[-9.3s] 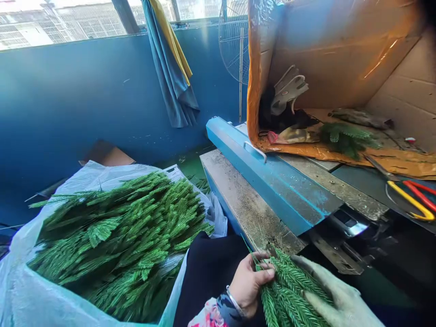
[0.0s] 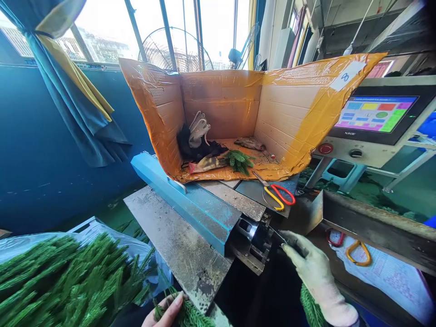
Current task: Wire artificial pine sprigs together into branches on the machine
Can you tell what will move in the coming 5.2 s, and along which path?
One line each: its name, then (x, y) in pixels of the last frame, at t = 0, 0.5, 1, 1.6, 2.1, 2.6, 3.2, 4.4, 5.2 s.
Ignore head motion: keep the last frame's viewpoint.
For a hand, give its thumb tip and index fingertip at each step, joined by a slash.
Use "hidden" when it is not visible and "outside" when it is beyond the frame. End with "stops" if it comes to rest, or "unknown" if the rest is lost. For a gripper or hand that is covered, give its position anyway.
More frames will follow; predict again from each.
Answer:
bunch of green artificial pine sprigs: hidden hidden (211, 295) (260, 264) (264, 262) (260, 264) (283, 266) (251, 294) outside
red and yellow handled scissors: (274, 192) (274, 192) (274, 192) (271, 191) (278, 192) (304, 263) (292, 218) (291, 198) hidden
wire-stemmed pine branch: (308, 295) (305, 291) (286, 285) hidden hidden hidden hidden (279, 292) outside
right hand: (284, 244)/(282, 233) (282, 250)/(277, 241) (278, 256)/(278, 236) (284, 198)/(281, 189) (282, 199)/(278, 184) (321, 288)/(306, 257) (295, 223)/(292, 205) (280, 297)/(258, 269) outside

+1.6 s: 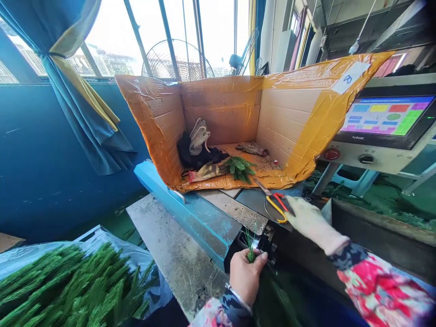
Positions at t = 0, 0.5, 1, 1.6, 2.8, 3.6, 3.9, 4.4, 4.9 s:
bunch of green artificial pine sprigs: (262, 286) (266, 285) (262, 287) (286, 294) outside outside outside outside outside
red and yellow handled scissors: (275, 202) (282, 204) (313, 286) (297, 234) (293, 216) hidden hidden hidden hidden
left hand: (267, 253)/(264, 259) (269, 247)/(267, 249) (273, 242)/(270, 246) (292, 256)/(285, 261) (255, 264)/(258, 279) outside outside outside outside
right hand: (288, 209)/(285, 200) (286, 211)/(282, 194) (334, 316)/(315, 278) (301, 240)/(297, 218) outside/(258, 298) outside outside outside/(95, 322) (97, 323)/(114, 286)

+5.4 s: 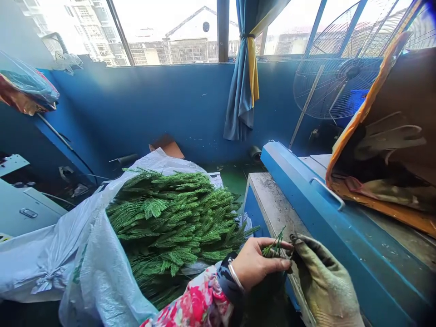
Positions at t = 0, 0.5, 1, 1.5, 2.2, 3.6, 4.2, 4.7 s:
bunch of green artificial pine sprigs: (271, 286) (243, 294) (226, 285) (216, 281) (210, 284) (205, 289) (210, 294) (209, 291)
wire-stemmed pine branch: (290, 282) (258, 285) (244, 293) (233, 287) (229, 290) (224, 290) (224, 289) (219, 291)
left hand: (298, 267)/(295, 249) (261, 252)/(257, 252) (243, 251)/(246, 248) (229, 243)/(233, 246) (223, 244)/(223, 246) (222, 250)/(223, 246) (214, 244)/(214, 249) (207, 237)/(207, 245)
right hand: (302, 251)/(303, 242) (265, 254)/(263, 249) (241, 246)/(238, 242) (237, 249)/(240, 240) (230, 250)/(238, 233) (221, 252)/(226, 244) (219, 259)/(229, 239) (213, 262)/(221, 246)

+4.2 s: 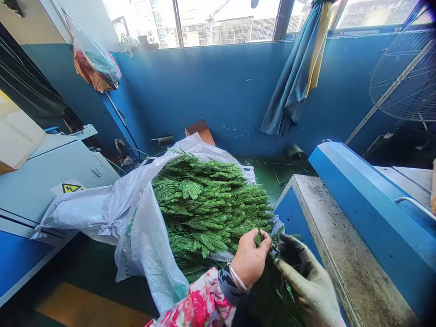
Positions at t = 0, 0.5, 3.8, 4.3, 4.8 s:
bunch of green artificial pine sprigs: (267, 291) (266, 288) outside outside outside
left hand: (272, 239)/(271, 245) (260, 229)/(261, 238) outside unknown
right hand: (278, 257)/(283, 237) (273, 259)/(274, 243) unknown

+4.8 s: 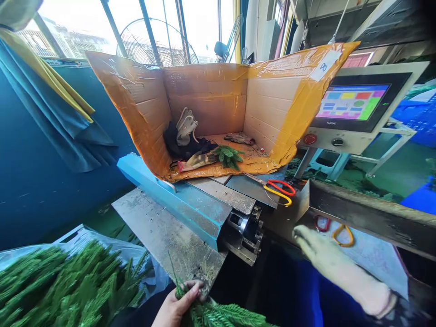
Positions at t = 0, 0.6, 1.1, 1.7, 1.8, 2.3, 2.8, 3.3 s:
bunch of green artificial pine sprigs: (215, 314) (211, 326) outside outside outside outside outside outside
left hand: (200, 286)/(203, 285) (195, 293)/(197, 298) (189, 299)/(191, 307) (191, 298)/(193, 307) (191, 298)/(193, 307) (196, 317)/(201, 298) outside/(179, 325) outside
right hand: (300, 235)/(295, 232) (268, 242)/(262, 241) (267, 241)/(256, 225) (265, 242)/(258, 225) (266, 242)/(259, 225) outside/(199, 321) outside outside

